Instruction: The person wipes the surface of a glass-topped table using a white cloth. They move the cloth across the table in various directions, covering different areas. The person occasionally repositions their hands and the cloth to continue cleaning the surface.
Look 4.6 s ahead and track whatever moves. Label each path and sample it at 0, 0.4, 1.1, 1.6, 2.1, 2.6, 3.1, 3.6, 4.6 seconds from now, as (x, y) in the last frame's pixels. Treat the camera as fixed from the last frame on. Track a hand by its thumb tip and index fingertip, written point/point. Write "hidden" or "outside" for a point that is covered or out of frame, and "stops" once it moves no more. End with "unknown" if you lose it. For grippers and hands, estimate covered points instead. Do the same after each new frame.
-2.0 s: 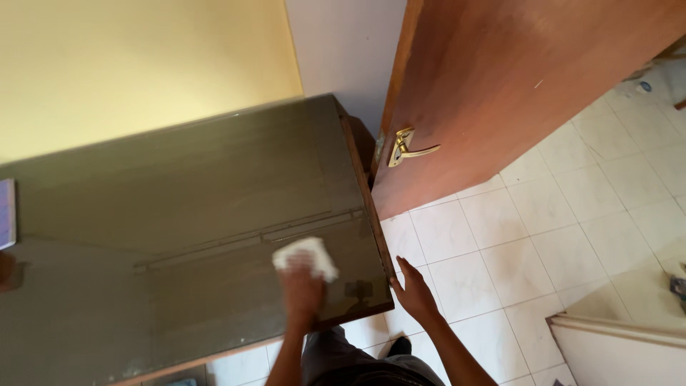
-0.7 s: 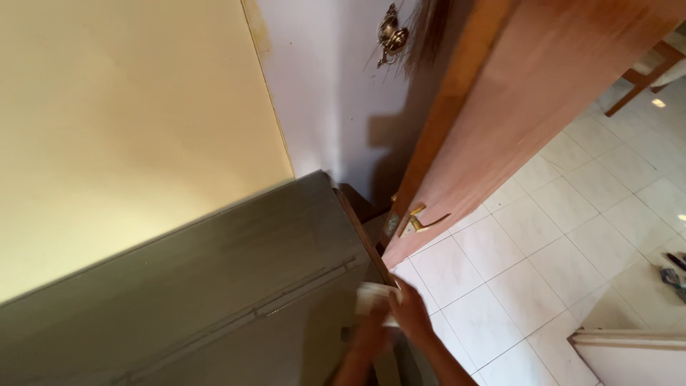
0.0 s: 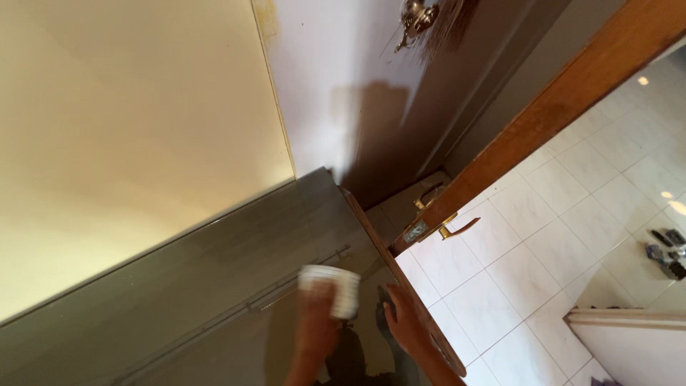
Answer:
white checked cloth: (329, 291) (339, 284) (332, 237) (327, 206) (276, 225) (260, 233) (356, 182) (358, 199) (302, 293)
left hand: (329, 310)/(322, 286) (322, 291)/(313, 268) (262, 306)/(250, 287) (266, 293)/(257, 278) (267, 284)/(254, 269) (267, 281)/(254, 265) stops
right hand: (386, 303)/(387, 284) (353, 299)/(353, 277) (322, 256)/(322, 235) (314, 229)/(313, 211) (278, 242)/(270, 225) (264, 249)/(255, 227) (352, 198)/(357, 186) (356, 209)/(356, 203) (307, 301)/(300, 288)

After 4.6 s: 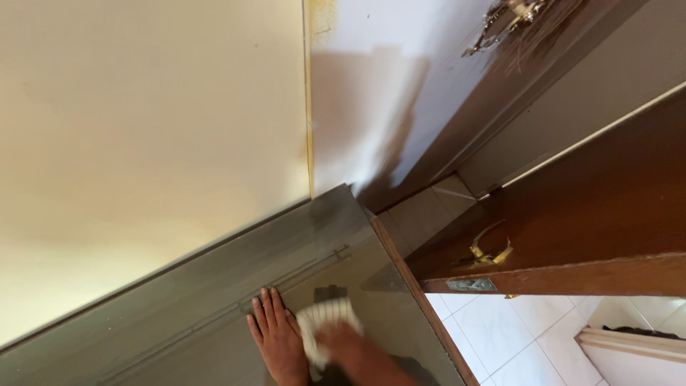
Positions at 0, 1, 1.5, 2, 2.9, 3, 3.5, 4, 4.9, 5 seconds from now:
white checked cloth: (328, 329) (349, 205) (346, 206) (383, 265) outside outside outside outside outside outside
left hand: (286, 313)/(272, 291) (286, 311)/(272, 289) (282, 309)/(269, 288) (278, 314)/(261, 296) outside outside outside outside outside outside
right hand: (335, 340)/(325, 323) (341, 224)/(335, 208) (342, 226)/(332, 206) (367, 298)/(367, 273) outside outside outside outside outside outside

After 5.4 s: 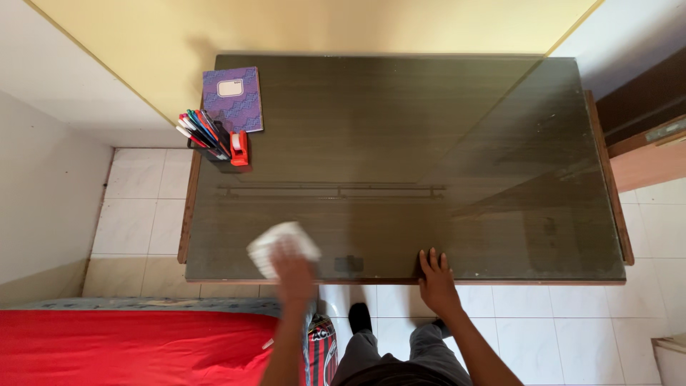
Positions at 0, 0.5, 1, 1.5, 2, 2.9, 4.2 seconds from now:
white checked cloth: (283, 250) (284, 254) (295, 249) (289, 244) (345, 241) (342, 254) (205, 212)
left hand: (302, 257)/(292, 238) (302, 266)/(290, 244) (316, 265)/(309, 250) (309, 258)/(298, 235) (378, 268)/(370, 242) (355, 271)/(348, 246) (234, 217)/(219, 198)
right hand: (421, 280)/(422, 251) (426, 279)/(422, 250) (429, 279)/(422, 249) (431, 280)/(420, 251) (434, 279)/(420, 250) (401, 260)/(403, 240) (352, 271)/(348, 235)

